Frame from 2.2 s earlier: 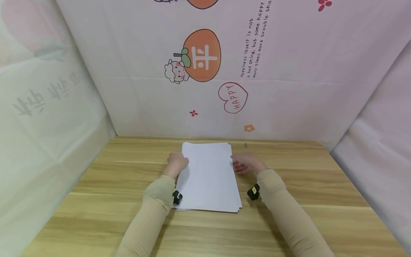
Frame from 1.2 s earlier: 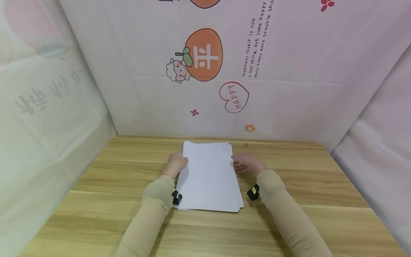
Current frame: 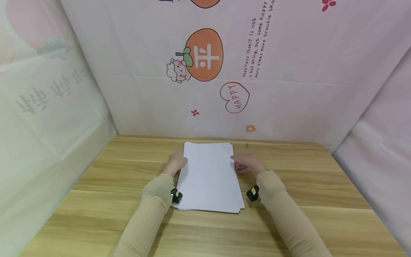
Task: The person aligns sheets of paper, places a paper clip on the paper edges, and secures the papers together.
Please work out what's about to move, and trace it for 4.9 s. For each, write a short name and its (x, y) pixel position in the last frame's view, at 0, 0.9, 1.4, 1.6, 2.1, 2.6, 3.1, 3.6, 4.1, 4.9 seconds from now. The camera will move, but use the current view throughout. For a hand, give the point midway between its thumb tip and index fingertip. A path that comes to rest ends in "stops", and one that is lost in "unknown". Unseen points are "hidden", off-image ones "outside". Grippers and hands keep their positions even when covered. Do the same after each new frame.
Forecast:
left hand: (187, 161) (188, 161) (188, 160) (189, 160) (188, 157) (188, 159) (188, 160) (189, 159) (189, 157) (191, 153)

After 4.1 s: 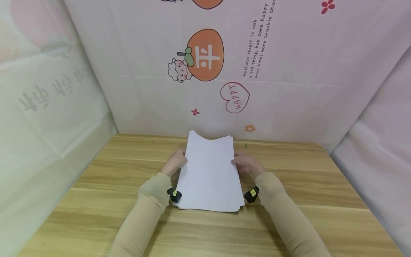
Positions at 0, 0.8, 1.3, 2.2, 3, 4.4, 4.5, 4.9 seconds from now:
stack of white paper sheets: (210, 173) (211, 168) (211, 165) (213, 158) (214, 153) (217, 143) stops
left hand: (189, 156) (191, 152) (191, 149) (192, 144) (193, 141) (196, 136) stops
right hand: (234, 160) (237, 156) (238, 153) (242, 148) (243, 143) (248, 136) stops

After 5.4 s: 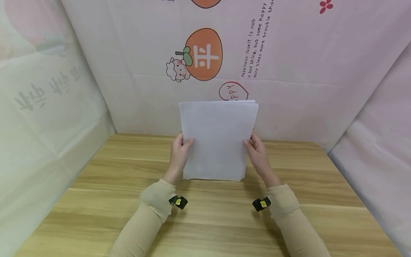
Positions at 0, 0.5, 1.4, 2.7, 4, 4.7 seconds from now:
left hand: (196, 134) (197, 134) (196, 136) (197, 141) (198, 147) (198, 145)
right hand: (248, 137) (249, 138) (247, 139) (245, 142) (243, 146) (243, 147)

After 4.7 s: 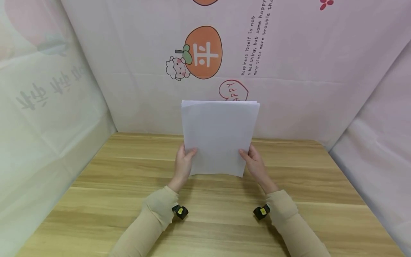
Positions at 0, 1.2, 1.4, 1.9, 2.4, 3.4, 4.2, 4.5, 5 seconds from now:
left hand: (198, 143) (196, 150) (195, 150) (195, 150) (195, 150) (194, 157) (194, 156) stops
right hand: (243, 145) (241, 153) (242, 153) (242, 153) (241, 154) (241, 160) (241, 158) stops

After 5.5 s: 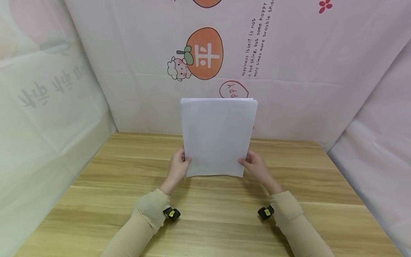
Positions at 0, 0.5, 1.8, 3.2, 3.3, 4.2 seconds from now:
left hand: (195, 152) (196, 151) (198, 148) (198, 138) (198, 138) (196, 133)
right hand: (242, 155) (241, 155) (242, 151) (247, 139) (247, 139) (248, 133)

